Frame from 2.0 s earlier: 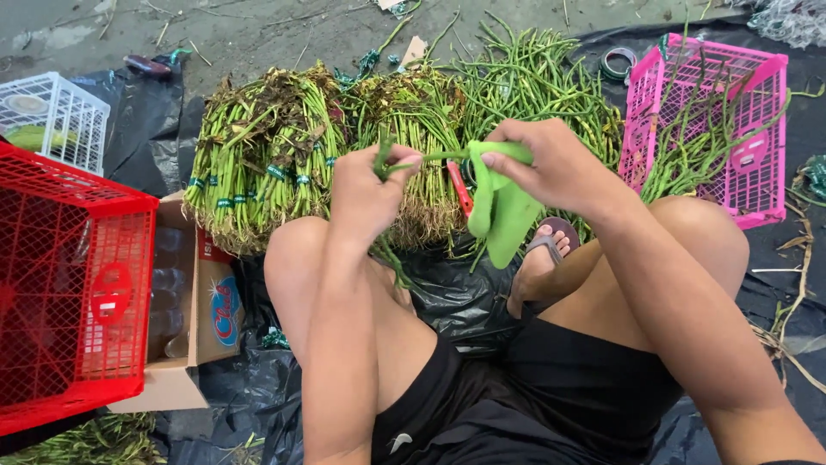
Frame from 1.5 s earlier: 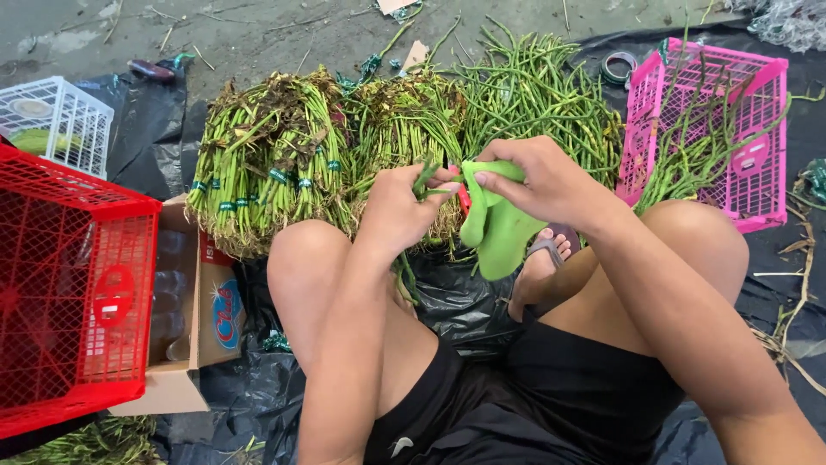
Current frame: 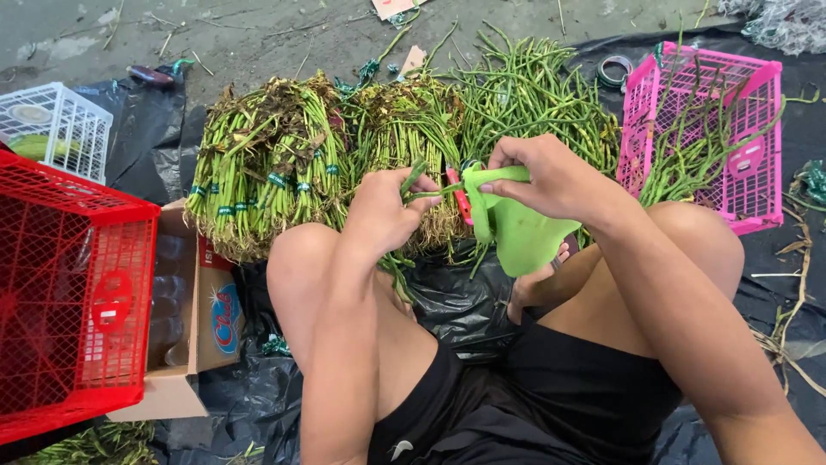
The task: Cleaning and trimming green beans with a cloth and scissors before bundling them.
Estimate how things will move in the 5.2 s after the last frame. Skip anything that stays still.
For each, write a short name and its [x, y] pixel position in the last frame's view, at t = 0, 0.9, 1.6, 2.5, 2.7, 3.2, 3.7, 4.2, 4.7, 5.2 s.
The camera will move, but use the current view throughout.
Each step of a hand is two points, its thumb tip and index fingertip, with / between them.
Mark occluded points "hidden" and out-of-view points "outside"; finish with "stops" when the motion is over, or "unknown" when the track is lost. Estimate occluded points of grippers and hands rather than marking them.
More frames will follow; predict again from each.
light green cloth: [520, 226] [519, 224] [512, 227] [526, 189] [498, 210] [503, 215] [499, 230] [498, 215] stops
handful of long green beans: [408, 190] [369, 180] [409, 196] [388, 183] [387, 175] [421, 176] [431, 168] [433, 159] [438, 159] [440, 154]
single long green bean: [441, 190] [426, 168] [441, 192] [433, 131] [435, 122] [487, 133] [471, 149] [463, 142] [459, 146] [464, 141]
left hand: [427, 204]/[433, 199] [400, 173]/[410, 173] [446, 209]/[447, 188] [425, 166]/[430, 160] [432, 157]/[435, 149] [461, 163]/[470, 147] [453, 152]/[470, 135] [452, 142]/[476, 118] [455, 145]/[475, 118] [451, 145]/[477, 129]
right hand: [492, 190]/[494, 181] [495, 177]/[506, 188] [496, 188]/[496, 201] [524, 150]/[521, 160] [491, 169]/[487, 161] [490, 143]/[496, 154] [467, 175]/[470, 183] [463, 162]/[462, 157] [461, 170]/[462, 167] [459, 159]/[466, 164]

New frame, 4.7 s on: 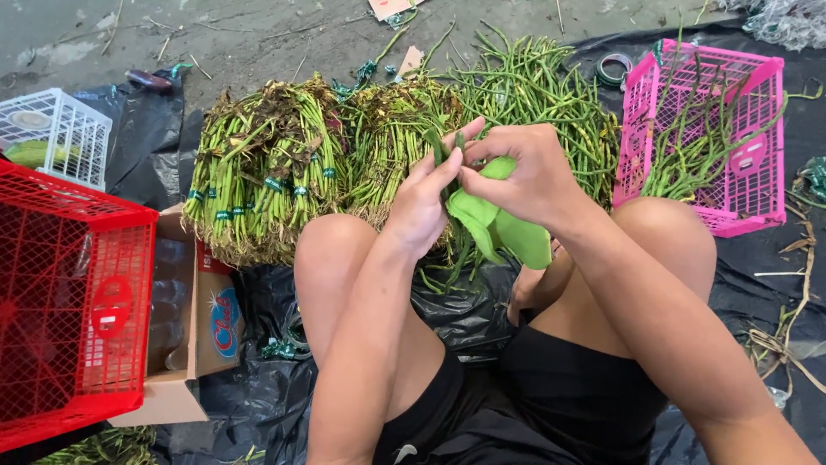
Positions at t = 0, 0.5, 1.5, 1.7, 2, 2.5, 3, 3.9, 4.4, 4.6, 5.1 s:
light green cloth: [497, 220] [494, 221] [496, 223] [505, 221] [516, 208] [503, 225] [531, 223] [526, 256] [518, 226] [524, 179] [572, 90]
handful of long green beans: [439, 161] [440, 156] [429, 170] [398, 171] [370, 174] [440, 163] [410, 148] [401, 163] [404, 167] [405, 165] [394, 166]
single long green bean: [460, 149] [465, 144] [463, 152] [494, 142] [518, 121] [463, 143] [431, 133] hidden hidden hidden hidden
single long green bean: hidden hidden hidden hidden hidden hidden hidden hidden [495, 180] [492, 142] [505, 76]
left hand: [456, 147]/[475, 120] [451, 148]/[477, 131] [426, 133]/[455, 132] [366, 121]/[401, 109] [325, 128]/[357, 105] [447, 144]/[475, 160] [418, 136]/[442, 147] [407, 153]/[426, 182] [406, 160]/[428, 188] [410, 155]/[426, 193] [429, 146]/[411, 183]
right hand: [461, 172]/[463, 169] [459, 161]/[467, 166] [470, 169]/[476, 169] [490, 158]/[505, 169] [506, 141]/[521, 151] [473, 159]/[462, 156] [534, 180]/[519, 162] [496, 231]/[493, 216] [492, 176]/[497, 178] [497, 130]/[505, 138] outside

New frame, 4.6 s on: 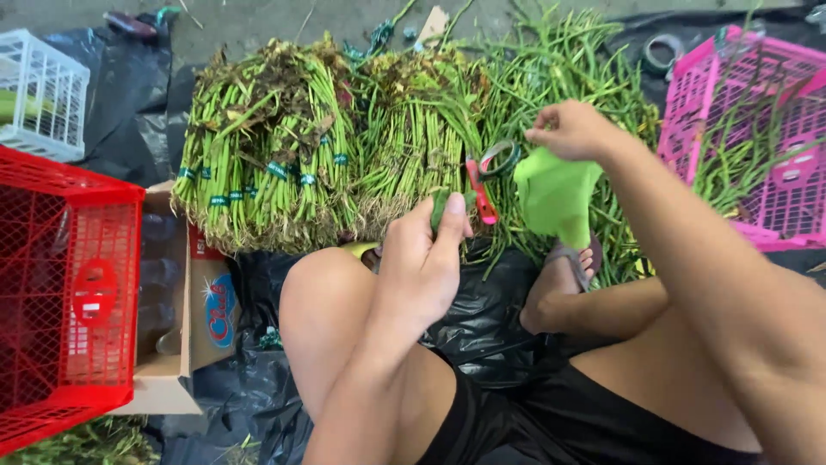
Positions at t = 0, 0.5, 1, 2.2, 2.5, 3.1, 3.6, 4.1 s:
light green cloth: [558, 191] [683, 141] [536, 289] [510, 308] [510, 308] [510, 308] [510, 308] [497, 314]
handful of long green beans: [441, 213] [428, 218] [446, 199] [466, 197] [450, 200] [438, 202] [441, 209] [434, 202]
single long green bean: [523, 145] [581, 105] [480, 182] [503, 237] [484, 240] [458, 293] [454, 299] hidden
left hand: [449, 203]/[465, 248] [476, 196]/[449, 239] [496, 189]/[486, 168] [506, 189]/[499, 186] [486, 182]/[487, 189] [478, 182]/[476, 189] [480, 190]/[475, 200] [478, 186]/[470, 186]
right hand: [532, 132]/[538, 140] outside/[768, 4] [501, 202]/[495, 197] [525, 149]/[523, 155] [488, 210]/[487, 200] [469, 306]/[472, 287] [491, 315]/[485, 306] [486, 243]/[488, 226]

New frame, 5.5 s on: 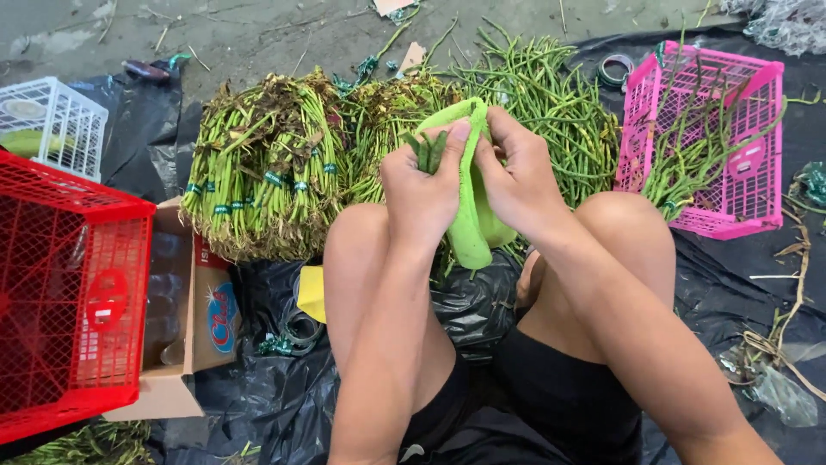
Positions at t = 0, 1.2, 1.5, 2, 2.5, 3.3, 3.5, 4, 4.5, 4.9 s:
light green cloth: [467, 187] [473, 133] [462, 148] [463, 162] [489, 148] [481, 163] [479, 168] [490, 182] [490, 196] [474, 174]
handful of long green beans: [429, 152] [434, 64] [416, 66] [438, 83] [430, 85] [417, 86] [416, 91] [422, 117] [426, 122] [431, 116]
left hand: [460, 130]/[464, 132] [467, 57]/[469, 61] [442, 64]/[444, 67] [453, 91]/[445, 92] [449, 94]/[445, 102] [442, 109]/[441, 95] [440, 116]/[438, 104] [444, 141]/[442, 128] [426, 140]/[432, 142] [439, 143]/[442, 142]
right hand: [475, 134]/[458, 126] [477, 72]/[471, 66] [455, 78]/[457, 77] [461, 98]/[463, 103] [467, 111]/[465, 106] [463, 114]/[453, 112] [463, 117]/[453, 123] [488, 132]/[494, 135] [474, 151]/[483, 149] [473, 129]/[476, 135]

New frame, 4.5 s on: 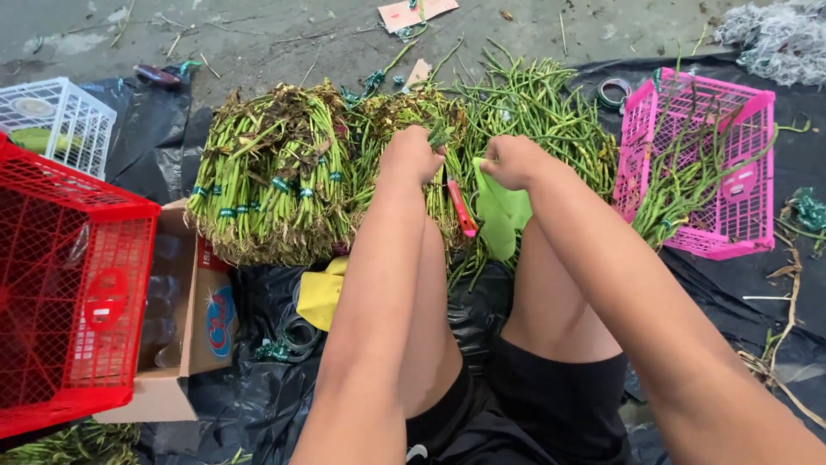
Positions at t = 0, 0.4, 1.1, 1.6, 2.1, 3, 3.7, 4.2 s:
light green cloth: [501, 209] [487, 194] [483, 196] [480, 193] [482, 203] [501, 200] [498, 201] [497, 193]
handful of long green beans: [436, 137] [441, 131] [459, 126] [440, 118] [418, 117] [443, 125] [444, 122] [431, 109]
left hand: [435, 153]/[441, 155] [448, 157]/[450, 156] [466, 141]/[467, 135] [456, 143]/[458, 129] [443, 139]/[439, 129] [465, 149]/[465, 143] [471, 148]/[468, 136] [465, 130]/[462, 119]
right hand: [481, 166]/[490, 164] [481, 145]/[484, 150] [475, 143]/[478, 148] [463, 127]/[469, 147] [449, 147]/[471, 157] [479, 179]/[486, 172] [475, 177]/[480, 172] [474, 170]/[479, 163]

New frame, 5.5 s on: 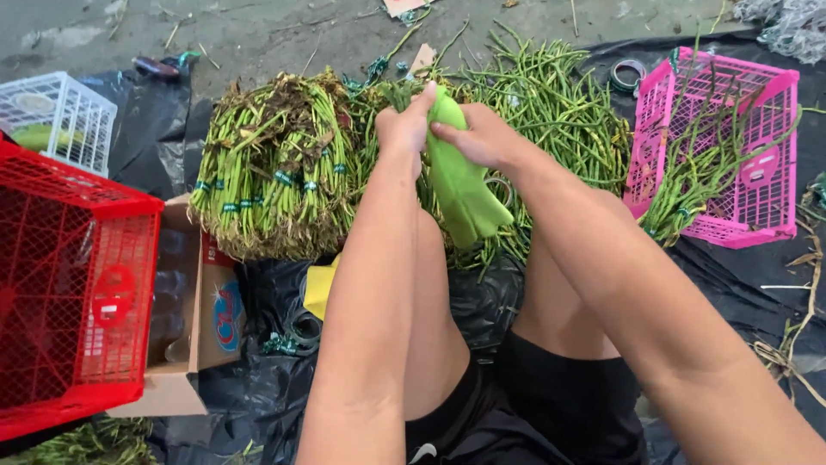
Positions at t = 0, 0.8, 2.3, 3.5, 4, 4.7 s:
light green cloth: [462, 181] [502, 186] [510, 200] [518, 200] stops
handful of long green beans: [400, 99] [436, 88] [383, 136] [362, 129] stops
single long green bean: hidden hidden [377, 121] [355, 103] [410, 117] [417, 106]
left hand: [428, 87]/[413, 113] [471, 85]/[465, 104] [411, 101]/[416, 113] [379, 88]/[396, 104] [386, 95]/[391, 101] [388, 92]/[395, 104]
right hand: [442, 132]/[440, 137] [480, 131]/[491, 147] [488, 165]/[520, 175] [495, 152]/[522, 165] [495, 154]/[522, 167] [495, 156]/[529, 164]

